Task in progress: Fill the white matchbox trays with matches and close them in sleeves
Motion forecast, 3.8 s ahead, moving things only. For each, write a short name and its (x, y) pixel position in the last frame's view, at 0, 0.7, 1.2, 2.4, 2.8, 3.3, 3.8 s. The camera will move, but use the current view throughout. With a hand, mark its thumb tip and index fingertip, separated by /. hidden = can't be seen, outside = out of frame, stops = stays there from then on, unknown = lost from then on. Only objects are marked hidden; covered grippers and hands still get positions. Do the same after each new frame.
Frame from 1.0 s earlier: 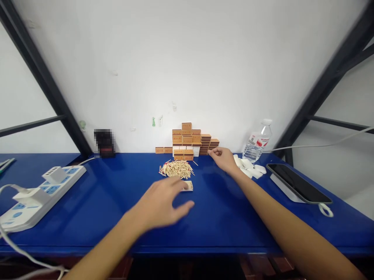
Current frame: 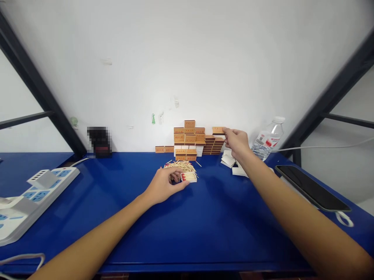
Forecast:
white matchbox tray with matches: (188, 177) (184, 167) (184, 166) (181, 166) (183, 168) (181, 177) (182, 180)
orange matchbox sleeve: (219, 131) (201, 165) (197, 166) (193, 166) (194, 167) (186, 174) (187, 177)
left hand: (188, 183)/(185, 176) (183, 172)/(180, 164) (182, 170)/(179, 163) (182, 168)/(177, 162) (183, 170)/(180, 165) (190, 183)/(186, 170) (192, 185)/(187, 171)
right hand: (220, 128)/(226, 135) (202, 160)/(210, 167) (200, 162)/(203, 169) (198, 163)/(200, 169) (200, 162)/(199, 160) (191, 175)/(184, 166) (192, 177)/(182, 168)

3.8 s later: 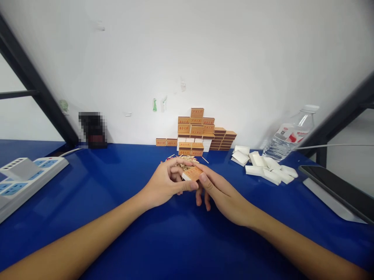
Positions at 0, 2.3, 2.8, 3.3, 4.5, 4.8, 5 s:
orange matchbox sleeve: (193, 173) (175, 143) stops
right hand: (200, 173)/(187, 163) (199, 173)/(203, 182) (200, 172)/(204, 182) (200, 171)/(205, 181) (201, 171)/(203, 179) stops

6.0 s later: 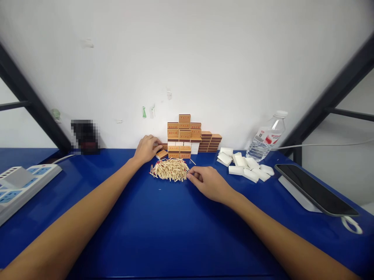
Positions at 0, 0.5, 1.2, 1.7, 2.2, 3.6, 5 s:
orange matchbox sleeve: (161, 154) (161, 154) (161, 154) (162, 154) (160, 146) stops
orange matchbox sleeve: (216, 135) (216, 135) (216, 135) (216, 135) (216, 135) (214, 136) (180, 190)
left hand: (161, 146)/(161, 145) (160, 145)/(161, 145) (153, 144)/(150, 146) (162, 155)/(155, 156) (158, 150)/(157, 147) (148, 156)/(147, 159) (179, 198)/(174, 187)
right hand: (189, 175)/(189, 180) (189, 176)/(190, 181) (189, 177)/(190, 181) (190, 177)/(191, 181) (190, 176)/(190, 181) (211, 139)/(212, 144) (209, 157)/(212, 161)

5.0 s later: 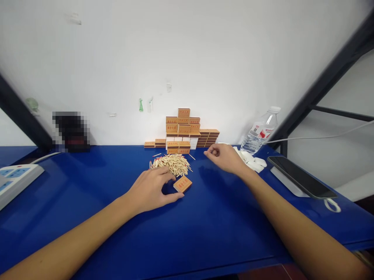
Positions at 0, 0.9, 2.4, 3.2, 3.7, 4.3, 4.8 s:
orange matchbox sleeve: (182, 184) (139, 161) (128, 175) stops
white matchbox tray: hidden (201, 177) (186, 190) (181, 184) stops
bunch of red-tipped matches: hidden hidden (167, 160) (184, 165) (180, 181) stops
left hand: (182, 193)/(175, 182) (135, 164)/(131, 161) (182, 197)/(180, 187) (178, 190)/(174, 186) stops
right hand: (208, 151)/(211, 155) (209, 184)/(210, 184) (171, 161)/(171, 159) (184, 169)/(188, 172) (184, 185)/(181, 183) (188, 183)/(187, 185) (190, 183)/(191, 185)

